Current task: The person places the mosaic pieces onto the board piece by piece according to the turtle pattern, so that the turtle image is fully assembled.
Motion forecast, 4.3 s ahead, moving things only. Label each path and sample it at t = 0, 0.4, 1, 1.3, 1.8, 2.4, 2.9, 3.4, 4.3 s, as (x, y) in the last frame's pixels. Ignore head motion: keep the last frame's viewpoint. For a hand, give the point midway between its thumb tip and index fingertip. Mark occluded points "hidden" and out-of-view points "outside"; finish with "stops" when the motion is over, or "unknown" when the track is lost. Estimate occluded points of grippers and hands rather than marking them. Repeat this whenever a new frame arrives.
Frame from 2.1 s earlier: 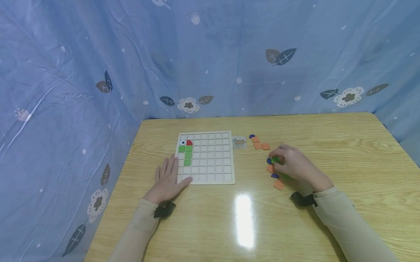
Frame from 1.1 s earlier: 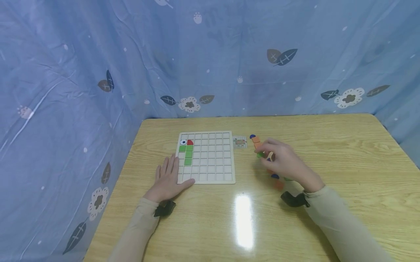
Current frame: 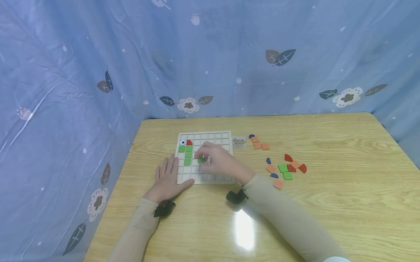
green square tile: (201, 160) (198, 161) (228, 155) (239, 155) (239, 157) (242, 159) stops
right hand: (199, 162) (196, 164) (227, 158) (239, 155) (239, 161) (192, 164) (185, 164) stops

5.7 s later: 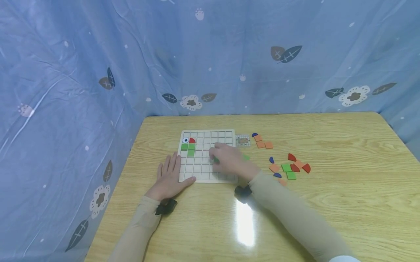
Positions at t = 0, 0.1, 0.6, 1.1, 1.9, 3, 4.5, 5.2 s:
green square tile: (215, 159) (221, 159) (243, 164) (248, 166) stops
right hand: (214, 164) (220, 164) (241, 167) (246, 169) (261, 161) (289, 158) (291, 159) (284, 156)

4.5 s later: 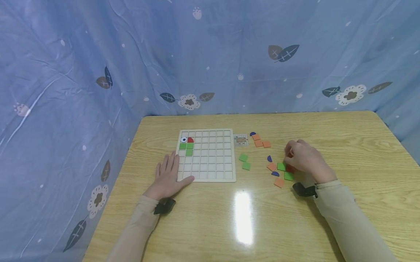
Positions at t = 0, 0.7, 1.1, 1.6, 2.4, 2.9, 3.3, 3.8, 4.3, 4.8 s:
red quarter-circle tile: hidden (285, 153) (284, 153) (255, 149) (193, 158) (187, 157) (186, 157) (188, 158) stops
right hand: (289, 158) (282, 155) (280, 156) (253, 151) (192, 162) (187, 161) (187, 161) (188, 162) (190, 162) (211, 158)

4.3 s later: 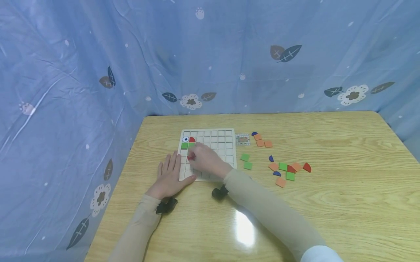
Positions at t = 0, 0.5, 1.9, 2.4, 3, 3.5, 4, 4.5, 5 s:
orange square tile: (268, 144) (268, 144) (268, 144) (268, 144) (268, 144) (267, 144) (261, 141) (241, 140) (223, 142)
right hand: (192, 161) (213, 158) (275, 148) (273, 144) (266, 145) (265, 147) (259, 144) (239, 143) (220, 143)

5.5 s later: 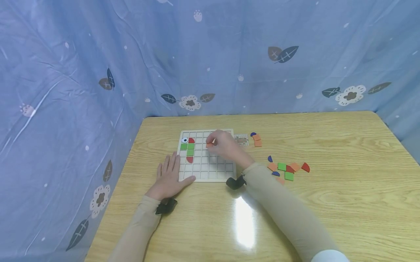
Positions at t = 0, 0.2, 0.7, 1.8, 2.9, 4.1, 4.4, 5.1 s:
orange square tile: (210, 145) (205, 147) (198, 151) stops
right hand: (208, 146) (204, 149) (197, 152) (196, 153) (223, 147) (257, 142) (257, 144) (255, 146)

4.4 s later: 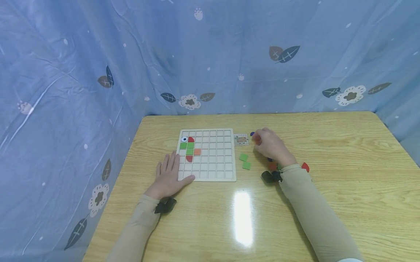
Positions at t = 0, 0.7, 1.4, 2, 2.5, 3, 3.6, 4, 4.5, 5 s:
orange square tile: (257, 142) (255, 143) (255, 143) (254, 140) (248, 141) (235, 143) (207, 151) (196, 154) (194, 157) (195, 158)
right hand: (257, 144) (255, 145) (255, 148) (251, 145) (247, 144) (233, 146) (205, 155) (195, 159) (191, 163) (194, 162)

